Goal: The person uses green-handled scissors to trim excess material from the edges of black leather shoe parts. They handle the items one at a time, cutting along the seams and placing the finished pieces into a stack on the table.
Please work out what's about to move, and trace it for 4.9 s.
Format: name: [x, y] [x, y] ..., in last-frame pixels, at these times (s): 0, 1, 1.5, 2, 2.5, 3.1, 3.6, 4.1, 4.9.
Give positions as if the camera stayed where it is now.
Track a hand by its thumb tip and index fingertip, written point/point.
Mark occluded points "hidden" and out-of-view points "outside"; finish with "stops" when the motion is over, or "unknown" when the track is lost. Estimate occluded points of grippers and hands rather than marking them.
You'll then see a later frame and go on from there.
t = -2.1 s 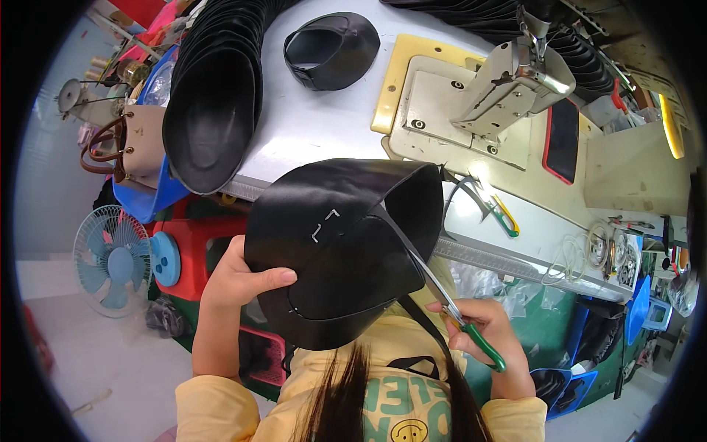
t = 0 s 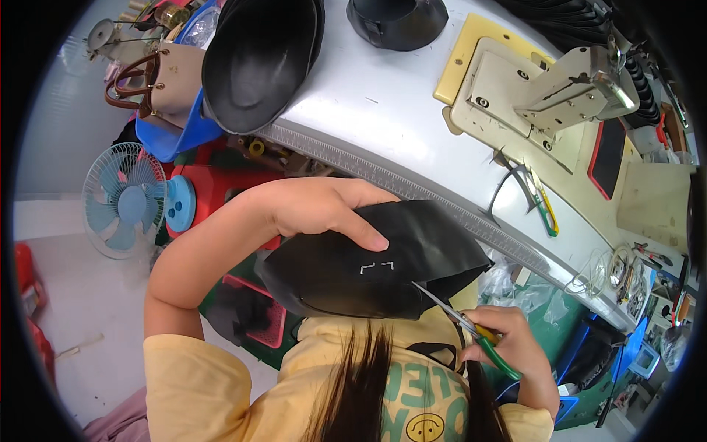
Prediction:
scissors with green and yellow handles: [470, 326] [470, 345] [468, 353] [468, 349] [525, 335] [474, 278] [473, 283] [469, 282] [492, 280]
black leather shoe upper: [370, 263] [372, 304] [376, 316] [380, 305] [392, 209] [409, 199] [409, 207] [407, 202] [414, 201]
left hand: [381, 253]/[405, 231] [395, 294]/[422, 281] [401, 310]/[429, 299] [411, 293]/[420, 299] [369, 227]/[398, 202] [406, 241]/[416, 196] [412, 241]/[419, 204] [414, 248]/[423, 202] [407, 234]/[428, 195]
right hand: [455, 360]/[459, 318] [472, 381]/[464, 344] [470, 384]/[466, 351] [463, 377]/[466, 349] [503, 369]/[509, 323] [441, 314]/[468, 251] [440, 317]/[466, 257] [436, 310]/[466, 254] [449, 312]/[488, 253]

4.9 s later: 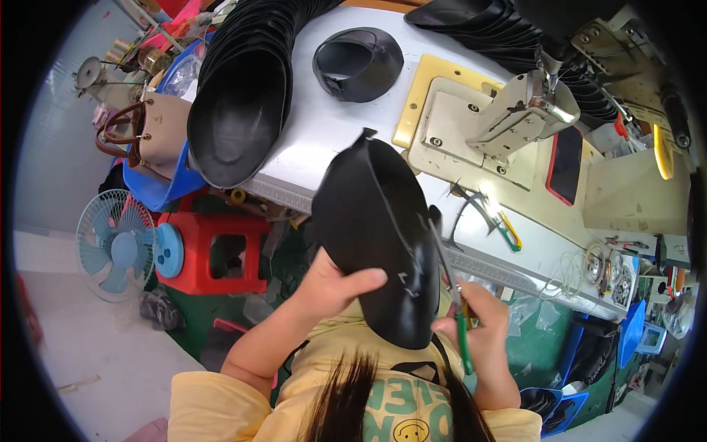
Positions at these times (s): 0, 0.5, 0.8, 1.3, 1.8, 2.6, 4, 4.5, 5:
scissors with green and yellow handles: [457, 298] [506, 279] [502, 275] [471, 280] [472, 276] [451, 275] [449, 288] [453, 292] [451, 294]
black leather shoe upper: [376, 241] [379, 281] [344, 266] [220, 120] [244, 115] [237, 123] stops
black leather shoe upper: [357, 64] [357, 64] [357, 64] [357, 64] [357, 64] [361, 63] [384, 184] [387, 191] [390, 191]
left hand: [373, 268]/[388, 234] [352, 259]/[415, 234] [285, 273]/[328, 235] [275, 71]/[263, 77] [234, 118]/[240, 91] [335, 60]/[318, 57] [396, 224]/[401, 195] [405, 227]/[410, 200] [409, 222]/[412, 198]
right hand: [421, 331]/[451, 276] [466, 292]/[500, 246] [464, 287]/[493, 245] [449, 295]/[470, 255] [449, 292]/[470, 256] [428, 297]/[446, 255] [432, 323]/[437, 276] [435, 328]/[436, 276] [431, 315]/[432, 282]

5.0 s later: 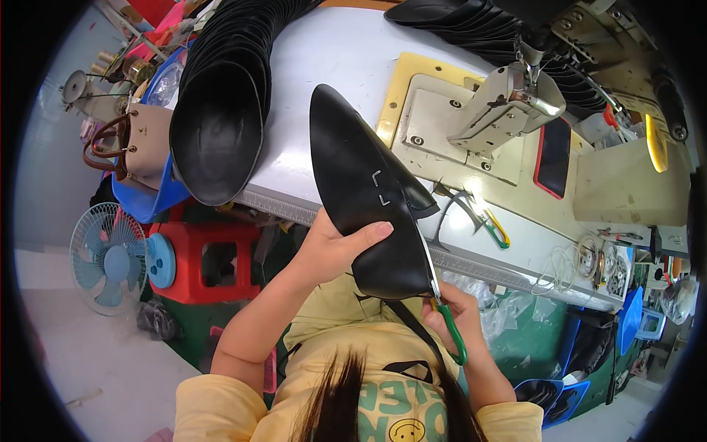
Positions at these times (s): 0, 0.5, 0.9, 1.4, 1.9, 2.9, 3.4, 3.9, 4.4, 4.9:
scissors with green and yellow handles: [437, 295] [439, 294] [441, 299] [444, 300] [442, 300] [416, 318] [427, 319] [448, 270] [453, 271] [459, 274]
black leather shoe upper: [370, 193] [371, 200] [368, 205] [370, 211] [370, 218] [339, 245] [364, 257] [408, 236] [403, 256] [406, 262]
left hand: [388, 225]/[391, 201] [391, 241]/[394, 212] [391, 263]/[399, 236] [392, 271]/[401, 253] [391, 277]/[403, 256] [289, 240]/[301, 218] [322, 279]/[342, 275] [399, 249]/[403, 240] [434, 220]/[418, 216] [437, 221]/[422, 217]
right hand: [418, 317]/[419, 283] [416, 321]/[421, 283] [423, 334]/[420, 291] [422, 336]/[425, 293] [429, 335]/[424, 297] [409, 345]/[421, 307] [430, 343]/[438, 305] [418, 309]/[446, 241] [430, 316]/[437, 251] [441, 316]/[442, 257]

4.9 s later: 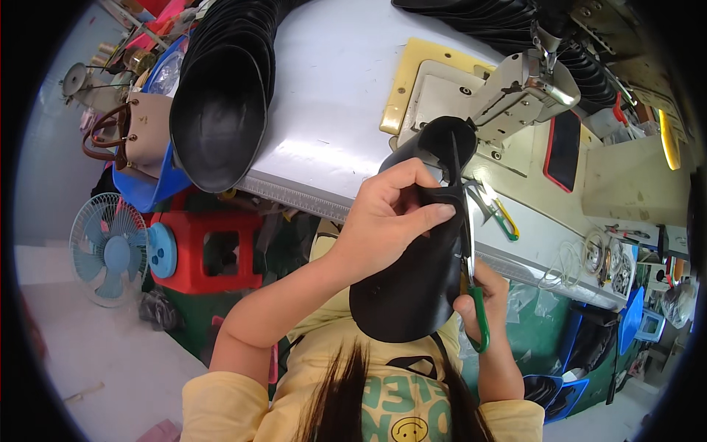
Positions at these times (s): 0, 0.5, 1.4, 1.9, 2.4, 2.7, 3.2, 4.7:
scissors with green and yellow handles: [470, 265] [470, 269] [473, 277] [471, 278] [469, 279] [469, 284] [462, 291] [449, 306]
black leather shoe upper: [414, 252] [413, 257] [401, 260] [400, 258] [394, 258] [396, 248] [392, 255] [344, 244]
left hand: [449, 210]/[433, 205] [449, 210]/[434, 206] [433, 228]/[425, 218] [436, 229]/[426, 216] [429, 229]/[419, 218] [415, 235]/[409, 215] [412, 245]/[422, 219] [296, 274]/[301, 231]
right hand: [450, 309]/[451, 248] [452, 311]/[453, 251] [458, 319]/[459, 261] [456, 318]/[459, 260] [449, 315]/[456, 264] [447, 319]/[459, 274] [443, 324]/[453, 279] [434, 345]/[421, 296]

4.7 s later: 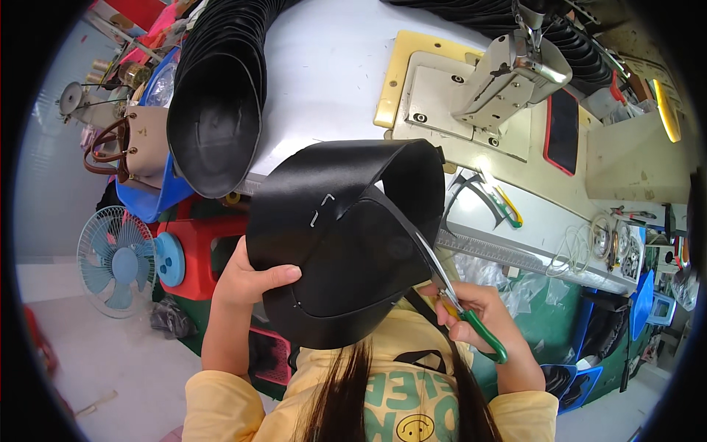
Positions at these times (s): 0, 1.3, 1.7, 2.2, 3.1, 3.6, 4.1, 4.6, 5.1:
scissors with green and yellow handles: [453, 298] [456, 300] [437, 310] [451, 313] [442, 343] [444, 342] [440, 350] [443, 350] [449, 348]
black leather shoe upper: [342, 241] [353, 236] [347, 252] [352, 257] [344, 315] [380, 310] [355, 327] [382, 328] [384, 330]
left hand: [297, 273]/[300, 230] [303, 279]/[310, 253] [314, 251]/[345, 220] [346, 253]/[369, 221] [363, 305]/[383, 296] [362, 308]/[361, 268] [378, 311]/[374, 282] [363, 353]/[376, 298] [365, 350]/[381, 300]
right hand: [438, 339]/[425, 290] [446, 332]/[433, 299] [432, 345]/[423, 305] [441, 353]/[440, 311] [443, 375]/[440, 340] [445, 373]/[440, 346] [442, 378]/[437, 351] [446, 375]/[437, 356] [452, 376]/[447, 349]

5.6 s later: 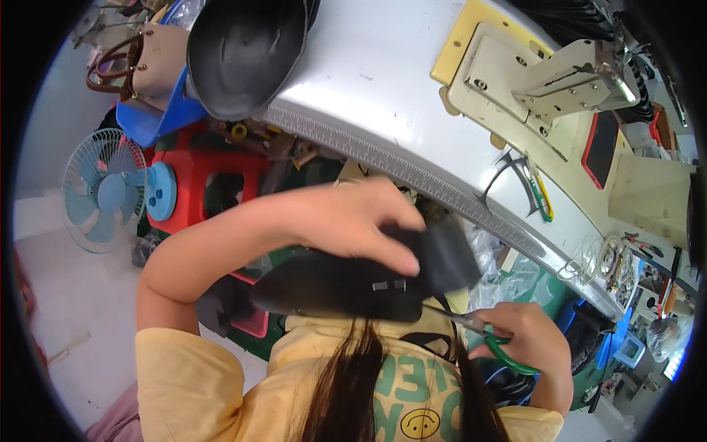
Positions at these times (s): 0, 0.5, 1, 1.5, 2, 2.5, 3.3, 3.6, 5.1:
scissors with green and yellow handles: [475, 324] [474, 252] [472, 256] [473, 261] [485, 271] [492, 263] [544, 237] [519, 211] [415, 101]
black leather shoe upper: [365, 278] [388, 179] [391, 181] [398, 185] [410, 183] [422, 182] [430, 210] [217, 128] [239, 31]
left hand: [405, 271]/[408, 251] [390, 219]/[406, 165] [396, 223]/[411, 190] [406, 230]/[424, 188] [408, 205]/[419, 150] [429, 217]/[438, 168] [396, 150]/[459, 145] [135, 110]/[301, 51] [327, 31]/[316, 5]
right hand: [472, 357]/[478, 320] [437, 294]/[465, 225] [434, 294]/[457, 229] [436, 297]/[463, 235] [443, 303]/[474, 244] [445, 295]/[487, 233] [497, 245]/[530, 206] [488, 228]/[521, 197] [496, 157]/[510, 134]

